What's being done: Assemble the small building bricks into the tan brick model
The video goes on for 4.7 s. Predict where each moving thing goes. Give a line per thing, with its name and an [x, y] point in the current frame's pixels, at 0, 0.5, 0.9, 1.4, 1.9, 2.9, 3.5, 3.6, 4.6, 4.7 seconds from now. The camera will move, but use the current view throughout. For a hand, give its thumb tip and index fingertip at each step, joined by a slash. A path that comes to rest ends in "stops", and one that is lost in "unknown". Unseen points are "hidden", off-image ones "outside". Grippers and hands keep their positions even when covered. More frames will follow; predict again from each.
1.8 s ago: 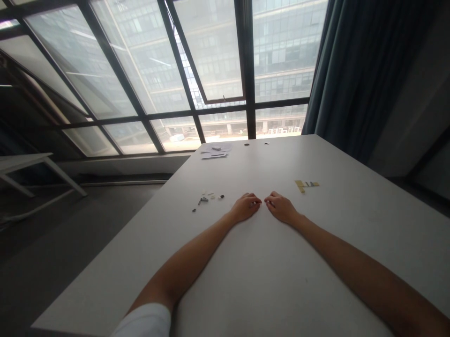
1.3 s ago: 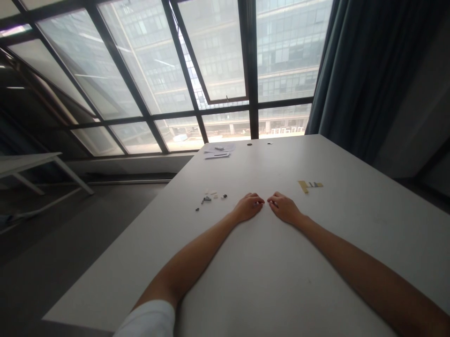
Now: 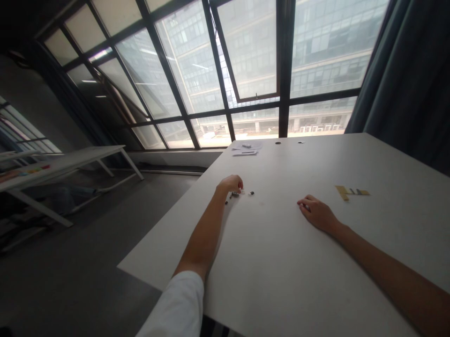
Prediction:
small gray brick: [236, 196] [236, 195] [236, 195] [237, 191] [258, 190] [287, 202] [288, 202] [288, 203] [294, 205] [293, 205]
left hand: [239, 194]/[241, 190] [235, 198]/[237, 194] [236, 198]/[237, 194] [238, 193]/[239, 191] [256, 191]/[256, 189] [286, 212]/[288, 200] [284, 208]/[288, 203] [286, 208]/[288, 203] [295, 210]/[293, 203] [295, 210]/[293, 203]

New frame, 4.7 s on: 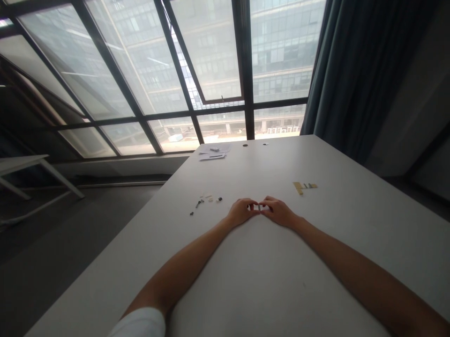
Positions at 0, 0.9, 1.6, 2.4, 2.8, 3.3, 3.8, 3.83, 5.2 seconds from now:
small gray brick: [259, 208] [259, 208] [290, 178] [305, 191] stops
left hand: [260, 212]/[259, 206] [260, 213]/[257, 208] [253, 202]/[251, 212] [290, 194]/[292, 197] [291, 197]/[295, 196] stops
right hand: [263, 211]/[257, 206] [262, 213]/[259, 209] [291, 184]/[287, 178] [307, 196]/[302, 193] stops

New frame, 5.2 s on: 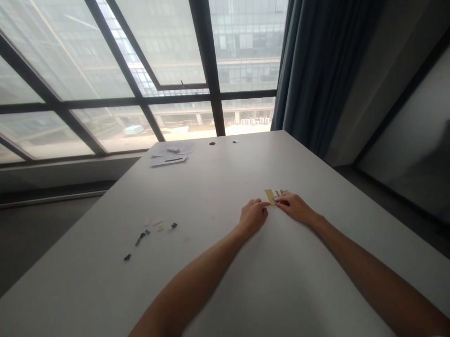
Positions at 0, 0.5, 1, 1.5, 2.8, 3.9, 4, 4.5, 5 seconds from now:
left hand: [264, 209]/[271, 204] [264, 209]/[271, 204] [264, 209]/[271, 204] [263, 207]/[267, 204] [205, 217]/[212, 213] [209, 221]/[215, 216] [208, 221]/[214, 217] [210, 220]/[216, 218] [181, 219]/[181, 216]
right hand: [278, 204]/[274, 202] [278, 204]/[274, 204] [279, 204]/[274, 203] [279, 205]/[275, 202] [242, 206]/[234, 213] [244, 205]/[237, 211] stops

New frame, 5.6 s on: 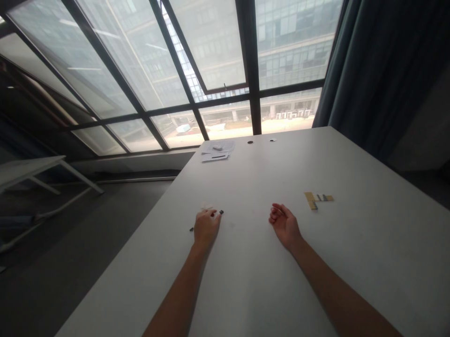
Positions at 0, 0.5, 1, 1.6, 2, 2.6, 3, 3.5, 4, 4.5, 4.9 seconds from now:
small white brick: hidden [225, 208] [264, 207] stops
left hand: [219, 213]/[217, 211] [224, 208]/[223, 206] [264, 209]/[264, 208] [266, 211]/[265, 208] stops
right hand: [279, 204]/[276, 206] [278, 203]/[275, 205] [268, 206]/[267, 206] stops

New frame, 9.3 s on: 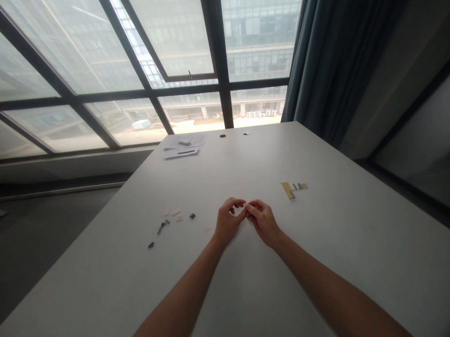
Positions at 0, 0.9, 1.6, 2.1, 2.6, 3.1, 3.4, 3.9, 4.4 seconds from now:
small white brick: [245, 205] [245, 205] [281, 199] [301, 195] [300, 197] [297, 195] stops
left hand: [246, 209]/[246, 204] [247, 208]/[246, 202] [235, 203]/[240, 200] [234, 202]/[239, 200] [234, 203]/[238, 201] [234, 203]/[238, 201] [235, 203]/[239, 202] stops
right hand: [247, 205]/[248, 207] [247, 205]/[247, 206] [323, 173]/[323, 175] [302, 194]/[303, 197] [303, 199]/[300, 199] [301, 198]/[298, 197] stops

